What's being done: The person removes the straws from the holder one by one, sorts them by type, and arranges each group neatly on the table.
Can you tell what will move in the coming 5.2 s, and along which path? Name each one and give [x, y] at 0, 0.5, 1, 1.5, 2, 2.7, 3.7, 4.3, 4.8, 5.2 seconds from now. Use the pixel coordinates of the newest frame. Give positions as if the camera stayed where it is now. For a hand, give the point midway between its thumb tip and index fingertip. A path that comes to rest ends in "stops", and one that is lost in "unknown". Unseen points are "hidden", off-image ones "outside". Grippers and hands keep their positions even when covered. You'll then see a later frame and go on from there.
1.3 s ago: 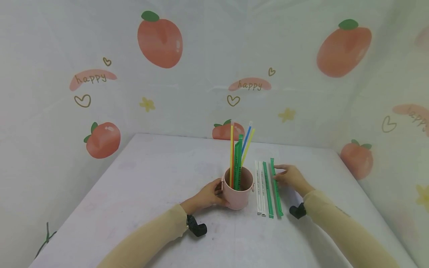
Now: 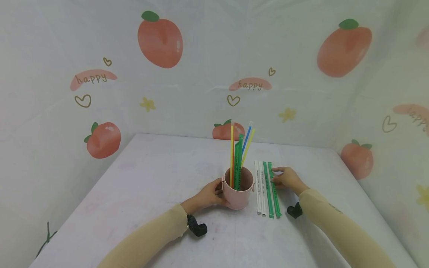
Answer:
green wrapped straw: [274, 190] [274, 190] [274, 190] [274, 190] [274, 190] [274, 190] [275, 199] stops
right hand: [272, 177] [272, 177] [272, 177] [272, 177] [272, 177] [273, 176] [256, 150] [243, 157] [242, 160] [240, 161]

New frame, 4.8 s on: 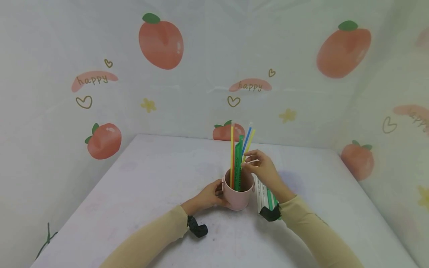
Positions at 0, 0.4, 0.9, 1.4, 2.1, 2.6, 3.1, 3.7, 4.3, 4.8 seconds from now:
green wrapped straw: [240, 162] [240, 162] [239, 162] [237, 163] [235, 163] [237, 163] [240, 163] [245, 159] [252, 152] [265, 142]
right hand: [242, 160] [240, 162] [239, 163] [237, 164] [235, 166] [237, 166] [240, 164] [245, 160] [252, 149] [266, 137]

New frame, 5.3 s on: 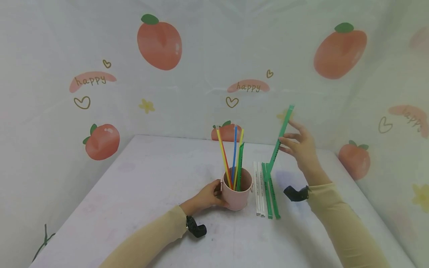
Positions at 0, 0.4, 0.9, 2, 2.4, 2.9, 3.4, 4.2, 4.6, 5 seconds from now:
green wrapped straw: [279, 143] [282, 155] [283, 171] [280, 190] stops
right hand: [283, 129] [285, 142] [285, 158] [278, 179] stops

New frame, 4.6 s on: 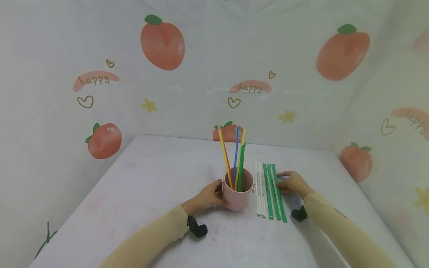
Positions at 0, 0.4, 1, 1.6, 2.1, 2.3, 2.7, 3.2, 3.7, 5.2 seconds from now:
wide green wrapped straw: [241, 167] [241, 167] [241, 167] [241, 167] [241, 167] [241, 167] [241, 167] [241, 167] [242, 167] [254, 158]
right hand: [277, 182] [278, 182] [279, 181] [272, 155] [253, 153] [250, 156] [243, 161] [241, 164] [240, 166] [256, 151]

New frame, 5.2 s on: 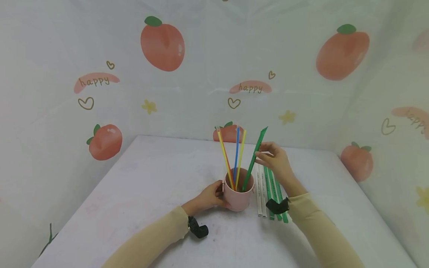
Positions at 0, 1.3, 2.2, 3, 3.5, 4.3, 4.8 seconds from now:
wide green wrapped straw: [254, 159] [288, 155] [290, 180] [286, 192] stops
right hand: [256, 151] [293, 139] [289, 166] [284, 179] stops

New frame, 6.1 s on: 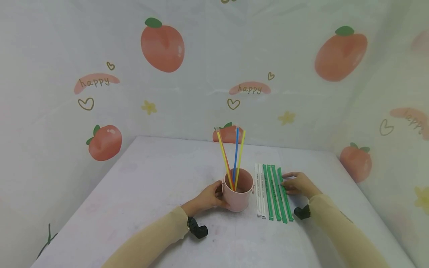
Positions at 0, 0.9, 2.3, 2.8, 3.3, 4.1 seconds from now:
wide green wrapped straw: [285, 194] [280, 172] stops
yellow straw: [240, 159] [240, 159] [240, 159] [240, 159] [240, 160] [248, 157]
right hand: [283, 182] [275, 159] [243, 152] [237, 161] [236, 164] [245, 158]

